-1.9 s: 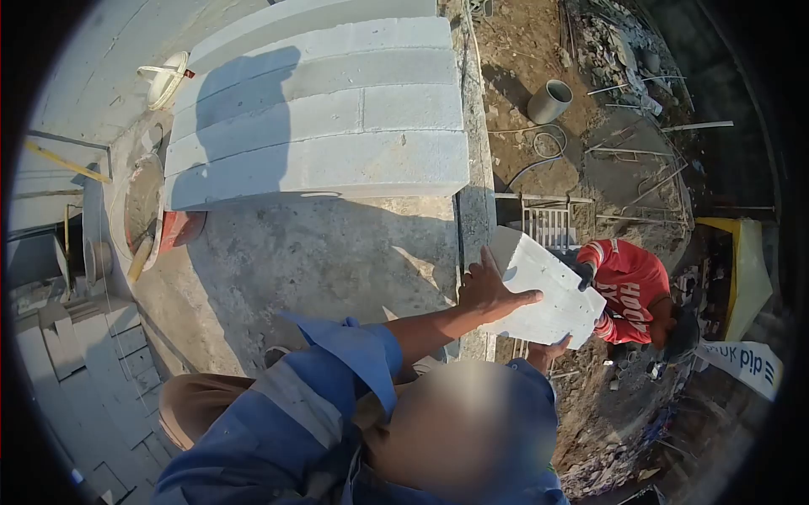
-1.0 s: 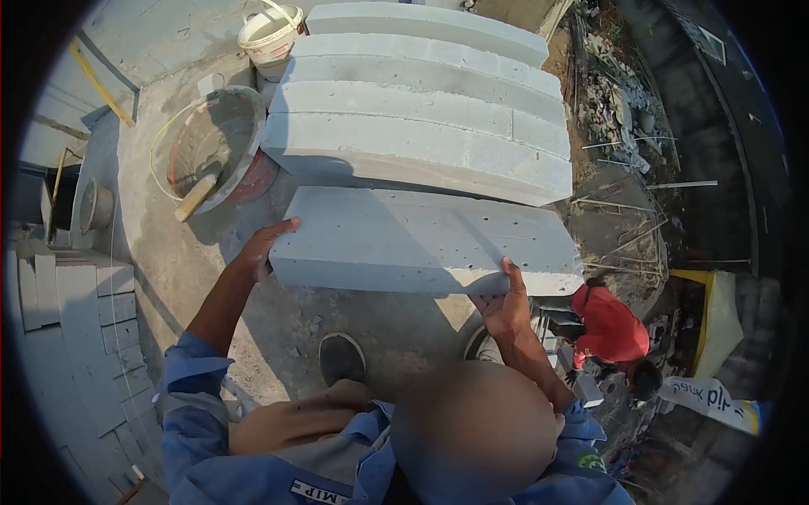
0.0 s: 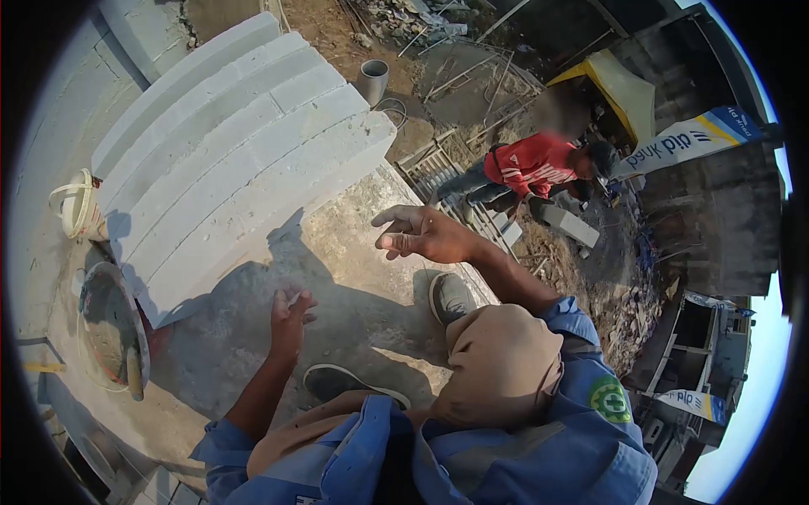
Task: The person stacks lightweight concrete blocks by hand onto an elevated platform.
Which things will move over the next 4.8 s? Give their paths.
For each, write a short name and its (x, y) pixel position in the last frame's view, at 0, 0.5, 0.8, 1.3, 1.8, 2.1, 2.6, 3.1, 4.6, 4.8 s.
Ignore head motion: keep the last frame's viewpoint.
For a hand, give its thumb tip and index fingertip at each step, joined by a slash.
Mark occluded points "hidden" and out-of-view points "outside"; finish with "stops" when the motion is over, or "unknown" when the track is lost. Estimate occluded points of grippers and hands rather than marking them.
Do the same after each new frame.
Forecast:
long pale concrete block: (571, 226) (571, 226) (545, 169) (517, 196) (269, 336) (230, 301) (261, 262) (265, 255) (297, 226) (297, 226)
left hand: (296, 290)/(289, 280) (434, 283)/(442, 227) (508, 202)/(521, 191) (426, 256)/(425, 195) (241, 365)/(195, 347) (212, 348)/(165, 336) (183, 341)/(177, 327) (178, 340)/(174, 329) (247, 337)/(240, 343) (304, 319)/(299, 326)
right hand: (386, 242)/(380, 228) (568, 239)/(585, 223) (524, 219)/(548, 202) (533, 223)/(544, 188) (360, 269)/(329, 234) (320, 255)/(288, 228) (416, 120)/(385, 136) (407, 115)/(377, 127) (474, 241)/(469, 251) (480, 248)/(476, 256)

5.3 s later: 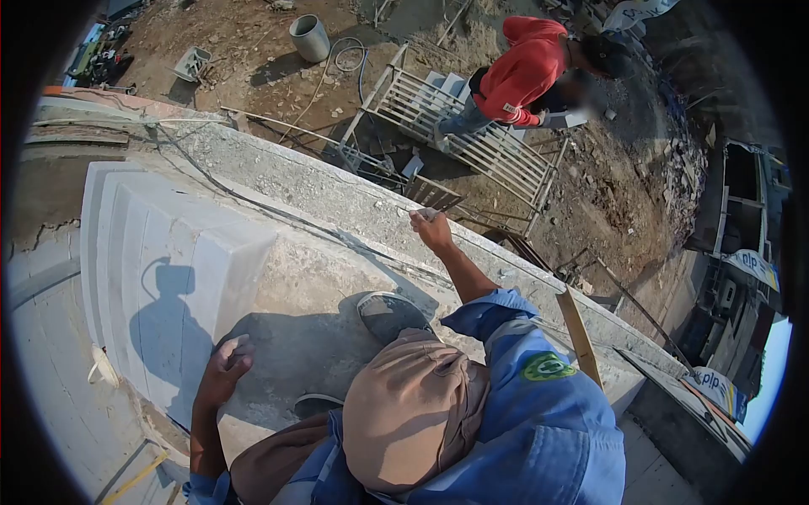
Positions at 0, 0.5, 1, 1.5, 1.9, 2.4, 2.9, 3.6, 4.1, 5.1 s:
long pale concrete block: hidden hidden hidden (542, 117) (542, 117) (542, 117) (446, 163) (351, 208) (183, 331) (149, 391)
left hand: (249, 361)/(244, 340) (272, 365)/(257, 336) (271, 365)/(257, 334) (272, 364)/(257, 336) (281, 366)/(266, 337) (401, 225)/(380, 212) (429, 190)/(408, 199) (299, 317)/(273, 299) (257, 448)/(254, 417) (214, 466)/(217, 438)
right hand: (410, 214)/(413, 223) (408, 217)/(413, 227) (406, 220)/(410, 231) (409, 219)/(415, 230) (450, 207)/(448, 216) (514, 185)/(490, 192) (476, 174)/(477, 167) (425, 181)/(394, 178) (144, 313)/(149, 297) (112, 407)/(86, 376)

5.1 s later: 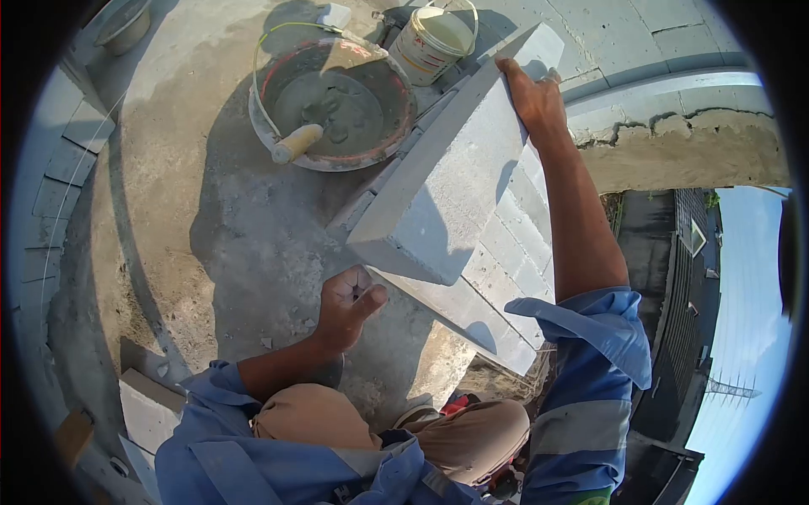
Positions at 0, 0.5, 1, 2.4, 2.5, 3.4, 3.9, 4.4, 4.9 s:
long pale concrete block: (458, 170) (449, 163) (460, 165) (485, 185) (482, 184) (479, 174) (458, 187) (454, 181) (453, 177)
left hand: (374, 286)/(384, 282) (390, 250)/(353, 203) (404, 254)/(367, 215) (370, 249)/(402, 232) (363, 252)/(397, 240) (385, 258)/(395, 216) (385, 263)/(354, 203) (383, 269)/(357, 205) (383, 265)/(360, 193)
right hand: (489, 78)/(531, 77) (495, 65)/(523, 86) (507, 79)/(525, 100) (520, 168)/(514, 168) (511, 168)/(508, 177) (506, 168)/(516, 171) (515, 197)/(499, 180) (511, 192)/(494, 177) (512, 197)/(497, 184)

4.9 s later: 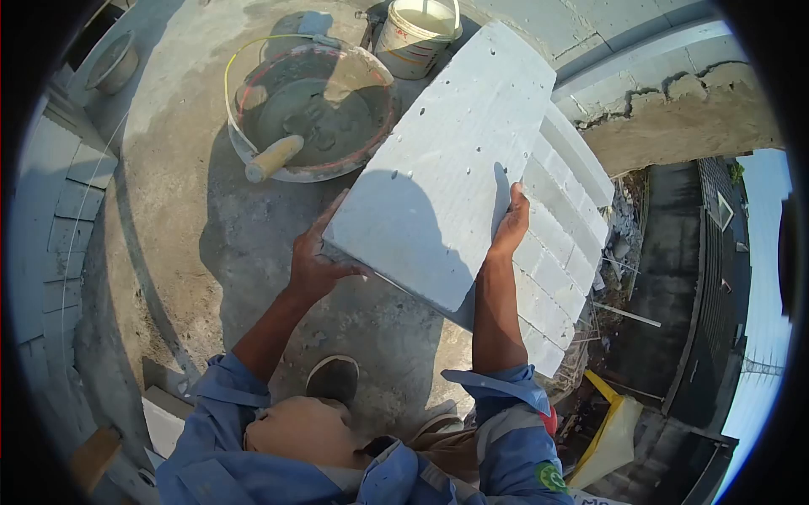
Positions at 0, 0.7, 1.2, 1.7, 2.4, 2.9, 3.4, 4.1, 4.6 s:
long pale concrete block: (449, 170) (461, 143) (461, 143) (461, 143) (461, 143) (461, 143) (461, 143) (464, 146) (470, 144)
long pale concrete block: hidden (491, 409) (491, 409) (503, 418) (567, 340) (540, 213) (523, 215) (527, 211) (530, 215)
left hand: (373, 276)/(345, 201) (317, 240)/(295, 197) (499, 430)/(499, 409) (541, 425)/(528, 402) (500, 414)/(481, 394) (510, 330)/(494, 339) (486, 373)/(475, 371) (485, 95)/(465, 77) (481, 89)/(461, 78)
right hand: (517, 185)/(501, 172) (585, 386)/(592, 365) (494, 448)/(472, 442) (511, 447)/(509, 432) (621, 365)/(611, 341) (595, 192)/(577, 183) (593, 210)/(580, 205) (596, 217)/(578, 202) (591, 217)/(586, 211)

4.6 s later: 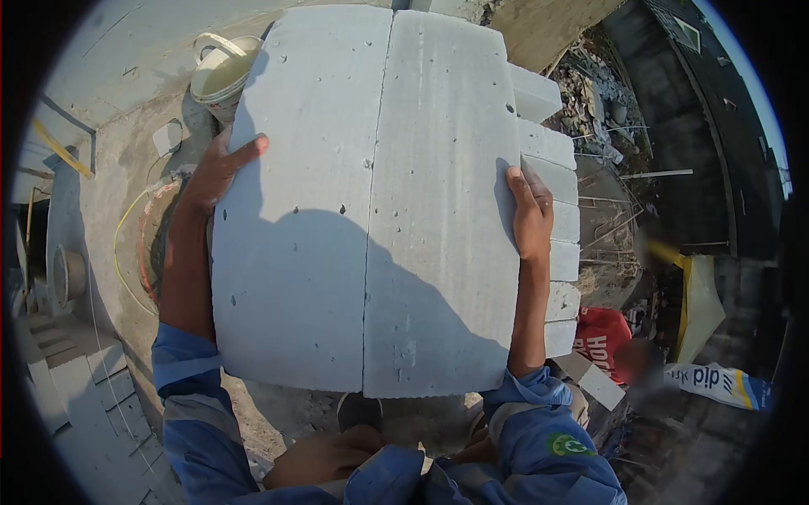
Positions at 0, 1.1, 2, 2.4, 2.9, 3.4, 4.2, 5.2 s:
long pale concrete block: (442, 202) (418, 190) stops
long pale concrete block: (592, 379) (572, 393) (631, 354) (598, 280) (593, 255) (581, 250) (564, 259) (564, 259)
long pale concrete block: hidden hidden hidden hidden hidden hidden (641, 390) (607, 399)
left hand: (263, 138)/(262, 124) (576, 372)/(544, 387) (548, 403)/(545, 387) (507, 373)/(512, 353) (512, 365)/(518, 339) (377, 270)/(288, 222) (320, 251)/(266, 215) (622, 403)/(602, 377)
right hand: (515, 170)/(511, 157) (590, 381)/(572, 377) (657, 309)/(639, 287) (624, 214)/(594, 200) (609, 197)/(585, 189) (629, 198)/(591, 178) (612, 402)/(601, 368) (629, 400)/(624, 381)

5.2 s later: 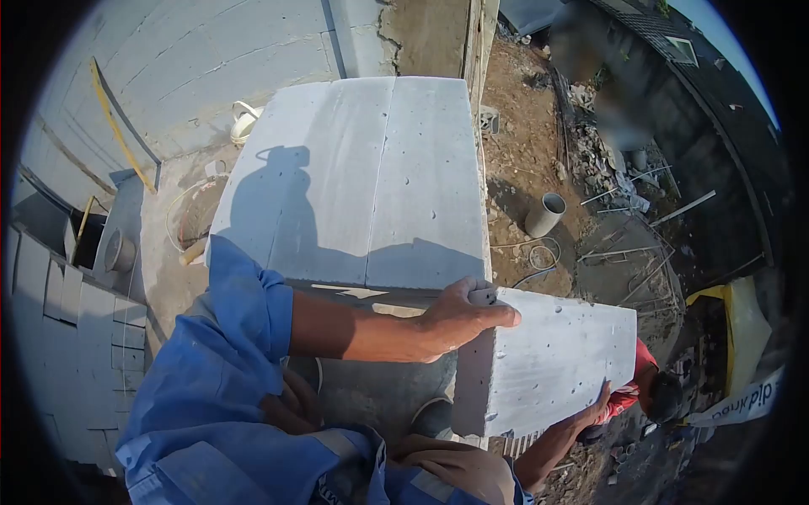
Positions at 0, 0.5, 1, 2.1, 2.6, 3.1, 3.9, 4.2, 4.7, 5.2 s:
long pale concrete block: (546, 360) (289, 230) (273, 202) (361, 94) (369, 91) stops
short pale concrete block: hidden hidden hidden hidden (581, 333) (581, 333) (548, 318) (333, 247) (169, 422) (211, 484)
left hand: (516, 317)/(496, 300) (189, 206)/(215, 203) (147, 155)/(177, 146) (267, 101)/(268, 109) (262, 122)/(257, 141) (418, 295)/(420, 271) (502, 310)/(486, 294) (234, 283)/(251, 261) (167, 466)/(178, 460) (192, 495)/(202, 499)
right hand: (610, 386)/(600, 365) (424, 265)/(421, 259) (330, 223)/(365, 213) (438, 109)/(483, 89) (480, 215)/(530, 202) (564, 416)/(535, 419) (603, 396)/(582, 357) (486, 301)/(463, 296) (377, 329)/(397, 322) (528, 351)/(536, 357)

